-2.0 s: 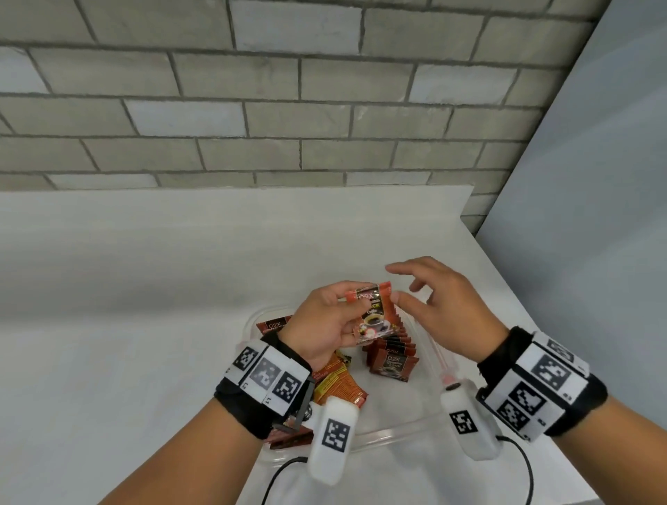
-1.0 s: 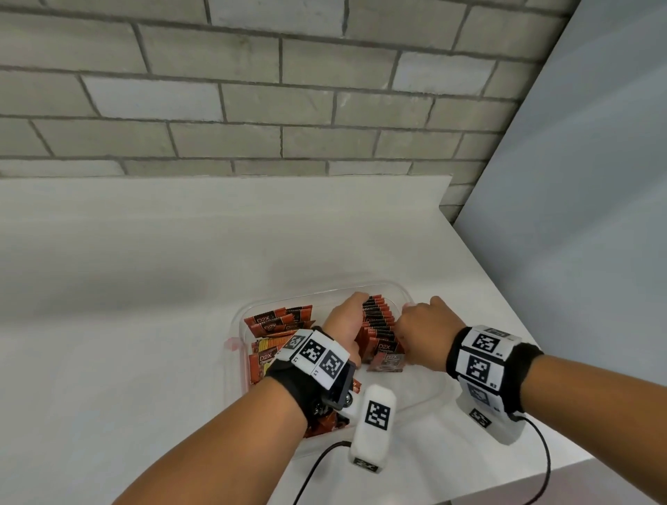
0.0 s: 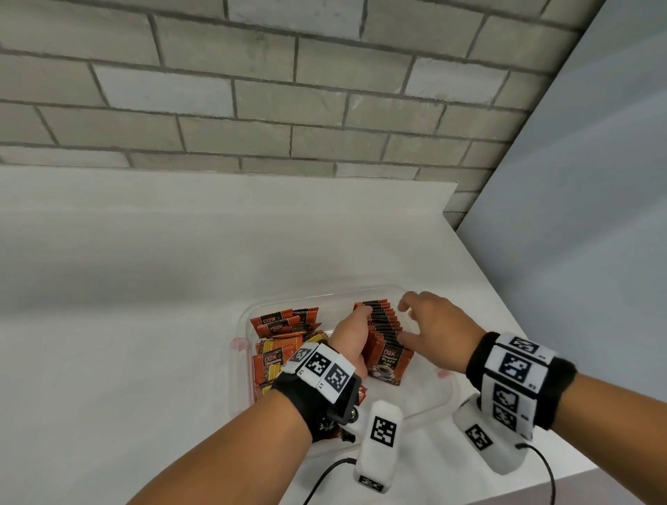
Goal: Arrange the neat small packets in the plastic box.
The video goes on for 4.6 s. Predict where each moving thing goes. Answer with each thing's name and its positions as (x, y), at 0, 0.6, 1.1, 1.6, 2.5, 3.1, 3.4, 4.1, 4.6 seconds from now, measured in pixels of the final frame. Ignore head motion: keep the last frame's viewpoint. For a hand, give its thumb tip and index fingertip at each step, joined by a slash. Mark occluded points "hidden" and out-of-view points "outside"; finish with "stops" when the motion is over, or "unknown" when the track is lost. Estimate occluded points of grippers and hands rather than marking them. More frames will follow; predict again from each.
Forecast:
orange and black coffee packet: (389, 363) (389, 363) (382, 369) (382, 355) stops
right hand: (395, 331)/(395, 307) (392, 337)/(393, 317) (389, 361)/(391, 375) (388, 379)/(400, 385) (383, 382)/(379, 378) (386, 387)/(379, 381) (386, 384)/(376, 375) (384, 385)/(375, 375) (388, 385)/(393, 380)

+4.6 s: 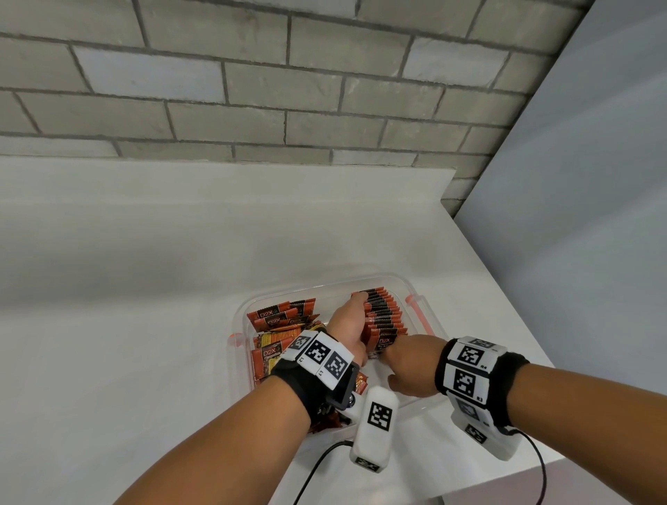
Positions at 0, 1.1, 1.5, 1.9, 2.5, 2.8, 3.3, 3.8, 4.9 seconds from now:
bunch of orange coffee packets: hidden hidden (338, 385) (338, 385) (322, 393) (318, 393) (314, 394) (347, 367) (309, 360)
left hand: (376, 294)/(386, 304) (372, 297)/(385, 309) (358, 288)/(364, 302) (202, 298)/(211, 301) (242, 335)/(242, 318) (241, 333)/(242, 317) (241, 332)/(242, 317) (240, 332)/(242, 319) (210, 295)/(212, 288)
right hand: (388, 374)/(393, 369) (389, 371)/(394, 366) (391, 352)/(392, 357) (337, 369)/(346, 361) (317, 378)/(321, 369) (309, 383)/(309, 373) (312, 383)/(310, 373) (338, 349)/(340, 350) (303, 350)/(293, 323)

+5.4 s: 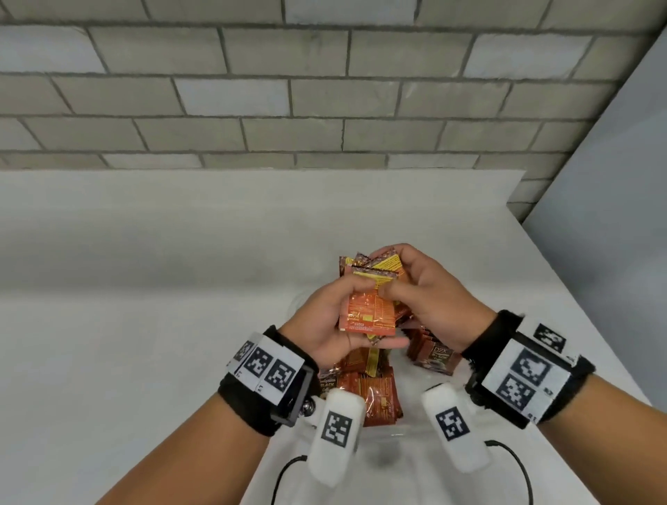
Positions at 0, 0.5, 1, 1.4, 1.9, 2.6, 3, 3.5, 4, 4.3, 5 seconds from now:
bunch of orange coffee packets: (370, 297) (394, 299) (406, 304) (400, 296) (388, 292) (406, 284) (419, 283) (402, 296) (406, 315) (403, 312) (396, 309)
left hand: (386, 283)/(400, 280) (394, 296)/(402, 289) (397, 310)/(404, 291) (392, 310)/(396, 288) (373, 289)/(376, 280) (348, 272)/(364, 275) (380, 286)/(384, 272) (413, 286)/(425, 269) (425, 299)/(438, 300) (423, 296)/(437, 286) (402, 294)/(410, 276)
right hand: (374, 288)/(365, 260) (410, 302)/(401, 277) (426, 304)/(418, 285) (428, 296)/(419, 278) (417, 291)/(409, 275) (420, 277)/(410, 262) (417, 277)/(409, 260) (404, 297)/(395, 278) (396, 348)/(393, 242) (389, 350)/(392, 249) (383, 333)/(384, 266)

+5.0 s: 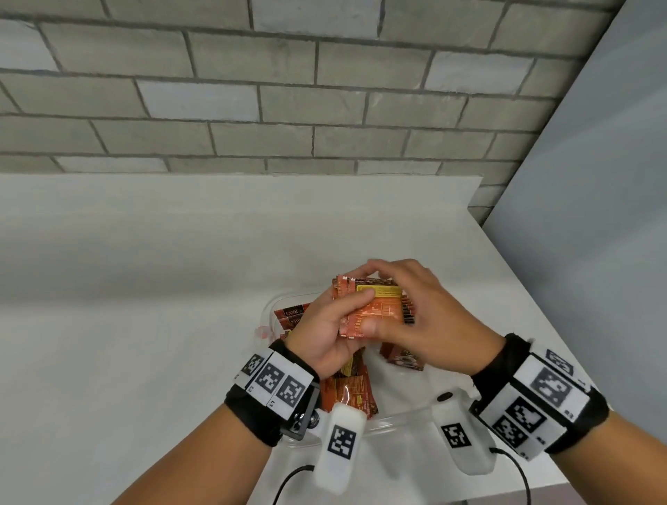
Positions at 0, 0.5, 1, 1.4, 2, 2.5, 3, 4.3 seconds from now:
bunch of orange coffee packets: (370, 307) (343, 302) (357, 307) (327, 297) (325, 302) (329, 302) (352, 302) (335, 301)
orange and black coffee packet: hidden (364, 301) (380, 320) (415, 356) (403, 352) (405, 355) (410, 354) hidden
orange and black coffee packet: hidden hidden hidden hidden hidden hidden (360, 306) (413, 347)
left hand: (375, 293)/(382, 275) (362, 287)/(369, 269) (387, 316)/(383, 280) (344, 285)/(347, 265) (340, 285)/(342, 270) (342, 285)/(346, 271) (360, 294)/(364, 279) (361, 294)/(358, 283)
right hand: (358, 330)/(357, 265) (376, 324)/(381, 315) (394, 305)/(383, 283) (431, 348)/(424, 349) (427, 329)/(426, 338) (418, 339)/(420, 337) (400, 285)/(399, 279) (426, 330)/(419, 328)

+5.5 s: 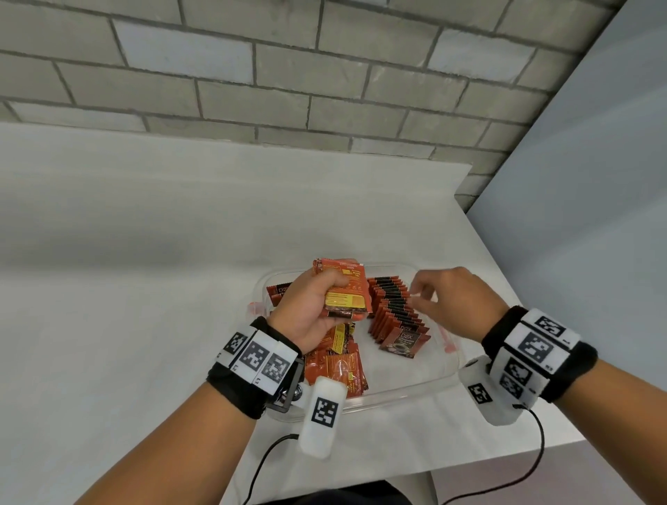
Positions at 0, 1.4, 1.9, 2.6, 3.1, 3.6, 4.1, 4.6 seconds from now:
bunch of orange coffee packets: (343, 288) (351, 282) (323, 275) (323, 280) (335, 281) (351, 286) (342, 286) (328, 276)
orange and black coffee packet: hidden (392, 285) (400, 340) (403, 345) (402, 343) (407, 343) (407, 343) hidden
orange and black coffee packet: hidden hidden (325, 278) (325, 282) (339, 284) (375, 288) (375, 272) (405, 347)
left hand: (350, 277)/(359, 267) (375, 286)/(381, 264) (338, 254)/(342, 250) (336, 260)/(343, 258) (340, 270)/(353, 265) (377, 285)/(378, 267) (374, 288)/(375, 272) (341, 250)/(347, 251)
right hand: (407, 297)/(410, 294) (402, 270)/(391, 254) (412, 333)/(409, 331) (419, 328)/(416, 335) (407, 333)/(409, 323) (381, 300)/(389, 287) (386, 288)/(380, 281) (412, 342)/(408, 345)

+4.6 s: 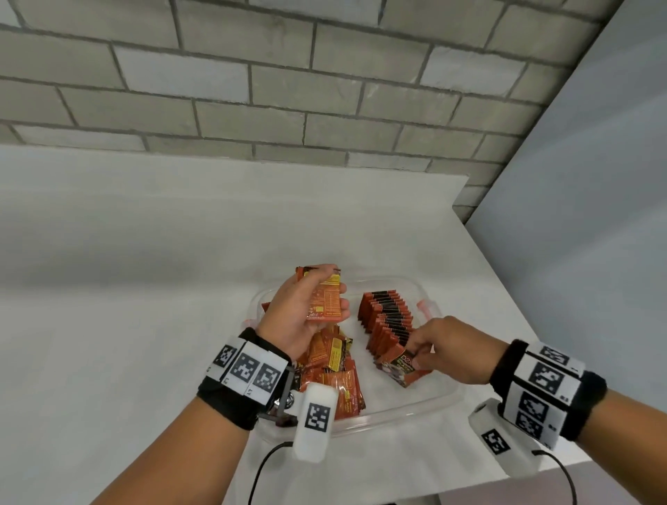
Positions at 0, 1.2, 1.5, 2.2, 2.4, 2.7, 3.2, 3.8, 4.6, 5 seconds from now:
bunch of orange coffee packets: (322, 294) (324, 298) (327, 298) (335, 301) (328, 296) (333, 292) (331, 296) (337, 297) (337, 302) (345, 305)
orange and black coffee packet: hidden hidden (329, 300) (375, 287) (371, 309) (372, 312) (403, 365) (402, 377) (403, 368) (405, 369)
left hand: (334, 267)/(341, 267) (336, 273)/(345, 274) (328, 285)/(338, 280) (357, 271)/(365, 280) (355, 293)/(352, 272) (360, 302)/(359, 269) (346, 274)/(352, 268) (353, 277)/(359, 271) (351, 282)/(358, 276) (347, 283)/(359, 285)
right hand: (410, 359)/(406, 362) (416, 344)/(414, 346) (412, 348)/(414, 346) (390, 292)/(399, 291) (383, 324)/(389, 318) (388, 305)/(388, 294) (412, 345)/(409, 346) (418, 354)/(409, 354) (419, 351)/(411, 350) (409, 353)/(406, 340)

